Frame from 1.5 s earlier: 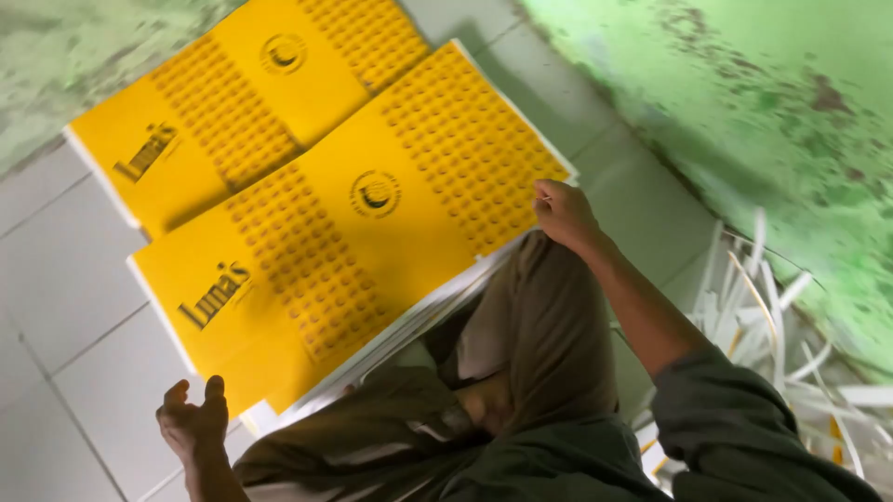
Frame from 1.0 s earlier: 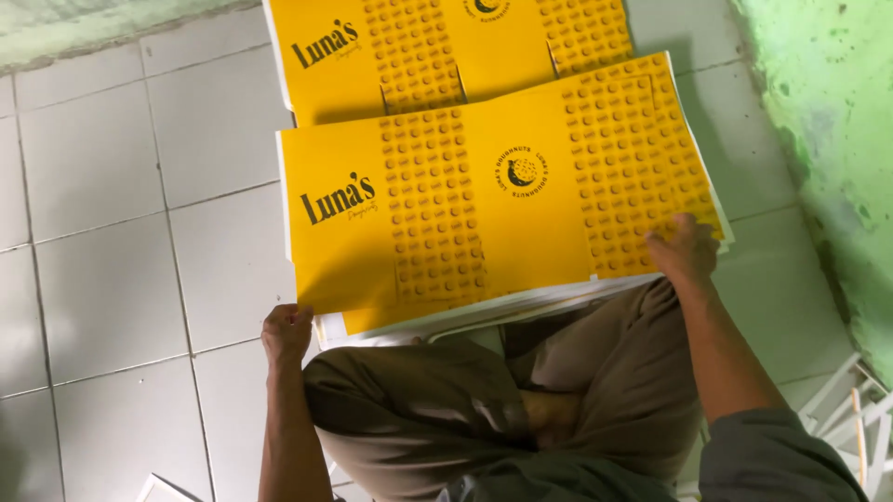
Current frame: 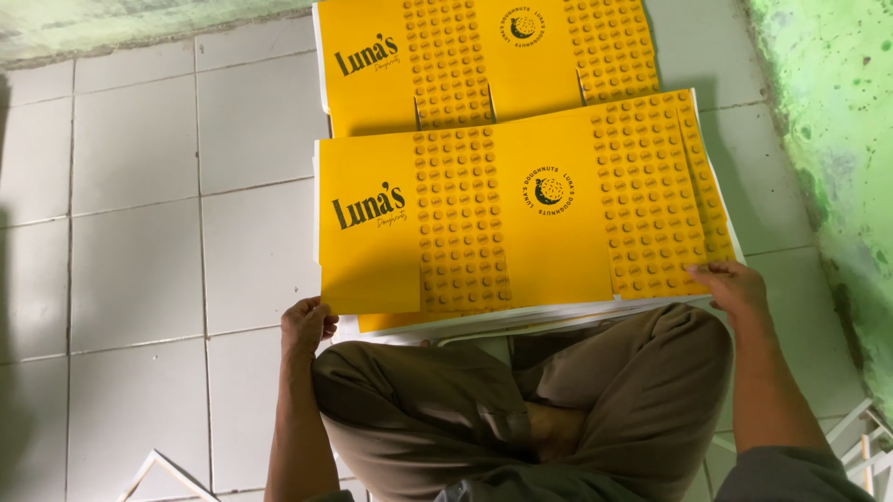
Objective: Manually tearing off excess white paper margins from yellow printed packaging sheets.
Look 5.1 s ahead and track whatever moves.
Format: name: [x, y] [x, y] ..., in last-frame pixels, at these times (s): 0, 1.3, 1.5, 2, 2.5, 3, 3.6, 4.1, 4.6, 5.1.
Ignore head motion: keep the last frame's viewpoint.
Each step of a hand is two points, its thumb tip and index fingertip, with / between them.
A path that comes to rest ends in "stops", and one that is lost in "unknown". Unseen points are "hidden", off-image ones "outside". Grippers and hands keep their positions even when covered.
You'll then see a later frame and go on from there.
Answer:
yellow printed packaging sheet: [509, 212] [488, 50] [487, 40] stops
left hand: [324, 311]/[332, 305] [341, 152]/[329, 141] [341, 140]/[331, 131] [349, 133]/[330, 131] [344, 131]/[335, 132] [353, 231]/[322, 220] [341, 247]/[332, 248] [347, 249]/[334, 252] [369, 250]/[343, 234] [355, 237]/[346, 236]
right hand: [689, 271]/[703, 273] [689, 73]/[692, 68] [681, 57]/[685, 51] [659, 85]/[673, 85] [643, 76]/[657, 64] [724, 147]/[719, 149] [654, 269]/[675, 244] [578, 309]/[584, 279] stops

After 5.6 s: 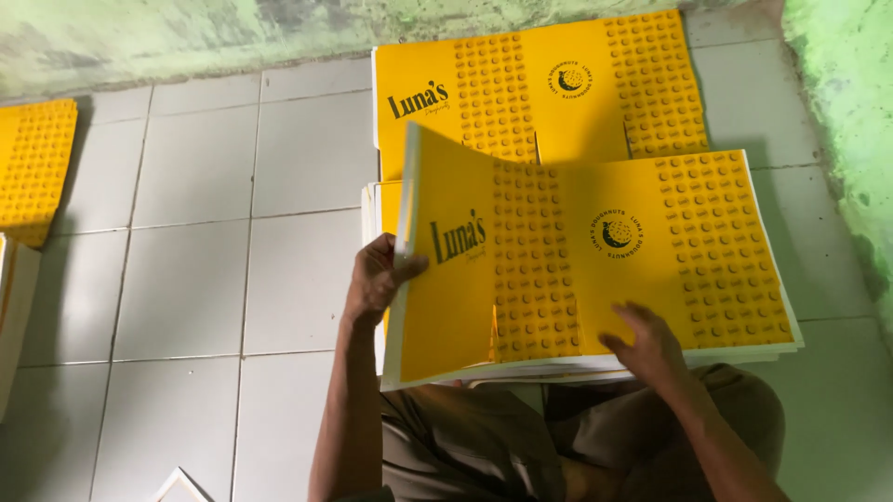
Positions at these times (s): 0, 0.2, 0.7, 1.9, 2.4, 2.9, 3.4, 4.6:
yellow printed packaging sheet: [579, 262] [602, 278] [627, 293] [601, 291] [592, 275] [592, 267] [610, 261] [577, 247]
long white paper margin strip: hidden hidden hidden [407, 323] [370, 379] [543, 363] [579, 365] [634, 344]
left hand: [438, 264]/[418, 255] [479, 290]/[458, 289] [524, 193]/[519, 206] [420, 380]/[438, 374] [403, 402]/[421, 389] [471, 340]/[461, 360] [523, 364]/[511, 360] [530, 338]/[544, 318]
right hand: [603, 338]/[611, 304] [565, 227]/[588, 171] [533, 203]/[547, 218] [548, 172]/[563, 181] [545, 124]/[557, 120] [489, 113]/[500, 106] unknown

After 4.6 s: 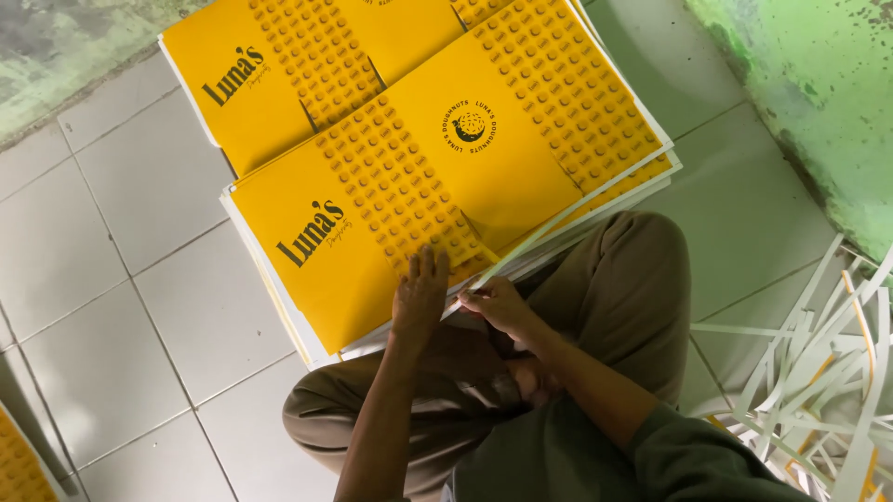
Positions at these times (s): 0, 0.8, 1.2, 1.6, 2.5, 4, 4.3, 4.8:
yellow printed packaging sheet: [444, 170] [428, 176] [432, 177] [432, 177] [419, 177] [417, 206] [419, 206] [427, 200]
long white paper margin strip: [537, 237] [540, 234] [535, 247] [552, 255] [615, 296] [609, 312] stops
left hand: [438, 277]/[443, 252] [460, 280]/[455, 244] [536, 280]/[518, 256] [509, 313]/[511, 304] [585, 229]/[594, 180] [577, 265]/[595, 234] [581, 265]/[594, 235] [592, 257]/[609, 220]
right hand: [465, 299]/[467, 299] [518, 246]/[525, 238] [521, 247]/[526, 240] [631, 165]/[612, 178] [637, 201]/[635, 211] [619, 192]/[613, 176] [619, 177]/[615, 177] [622, 186]/[620, 177]

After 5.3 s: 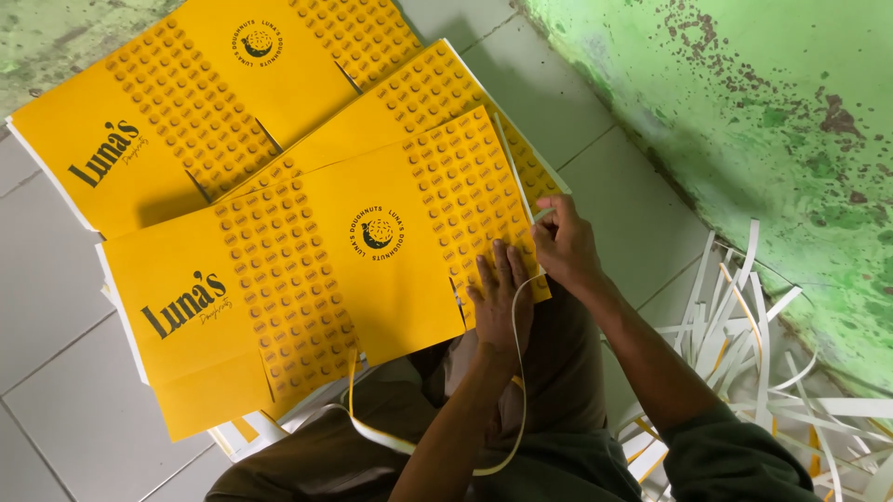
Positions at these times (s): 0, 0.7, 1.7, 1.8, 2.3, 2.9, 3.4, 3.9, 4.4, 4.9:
yellow printed packaging sheet: [324, 275] [322, 260] [323, 270] [313, 271] [314, 265] [329, 243] [332, 252] stops
long white paper margin strip: [519, 349] [561, 352] [544, 322] [541, 318] [532, 301] [561, 286] [552, 323] [746, 399] outside hidden
left hand: [518, 289]/[513, 250] [464, 127]/[436, 87] [436, 119]/[416, 116] [430, 114]/[410, 111] [417, 96]/[394, 92] [434, 313]/[406, 263] [435, 454]/[423, 414] [666, 417]/[655, 401] outside [384, 308]/[364, 294]
right hand: [538, 228]/[541, 202] [526, 259]/[512, 236] [523, 184]/[521, 192] [516, 190]/[514, 198] [539, 215]/[538, 220] [607, 220]/[623, 197] [463, 421]/[449, 399] [783, 435]/[794, 406] outside [854, 373]/[864, 360]

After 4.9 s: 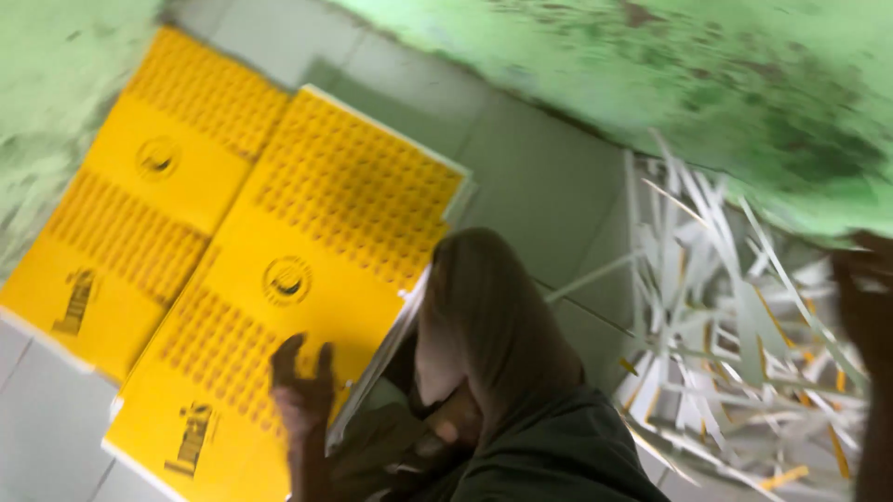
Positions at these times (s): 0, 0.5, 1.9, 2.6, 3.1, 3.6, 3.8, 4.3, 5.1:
yellow printed packaging sheet: [272, 314] [272, 321] [174, 248] [152, 212] [157, 206] [165, 206] stops
left hand: [323, 345]/[299, 339] [252, 499]/outside [110, 438]/[105, 428] [133, 385]/[124, 388] [137, 383]/[137, 381] [95, 394]/[85, 403] [188, 433]/[152, 453] [253, 464]/[236, 477] [253, 468]/[238, 497]
right hand: [783, 237]/[788, 221] [421, 221]/[433, 198] [323, 112]/[329, 99] [279, 96]/[285, 81] [290, 107]/[299, 99] [277, 96]/[288, 73] [352, 151]/[352, 125] [424, 212]/[440, 184] [415, 249]/[425, 223]

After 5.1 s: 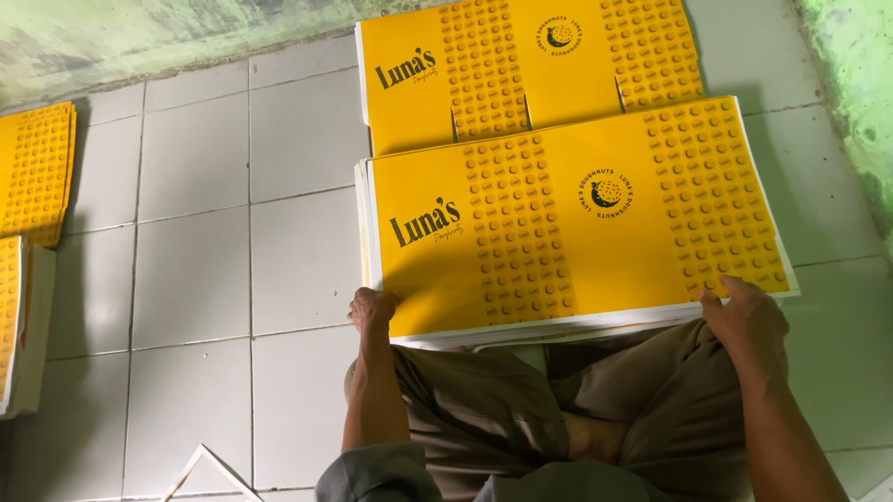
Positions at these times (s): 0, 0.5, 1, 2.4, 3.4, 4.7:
yellow printed packaging sheet: [569, 219] [569, 219] [565, 216] [570, 237] [585, 225] [598, 233]
long white paper margin strip: hidden hidden hidden [408, 331] [448, 270] [399, 320]
left hand: [401, 295]/[368, 300] [400, 297]/[363, 294] [381, 291]/[366, 281] [418, 322]/[411, 313] [449, 266]/[446, 250] [417, 355]/[379, 383]
right hand: [705, 293]/[725, 281] [702, 295]/[722, 282] [582, 323]/[573, 302] [508, 380]/[503, 326] [447, 308]/[456, 253] [483, 119]/[499, 123]

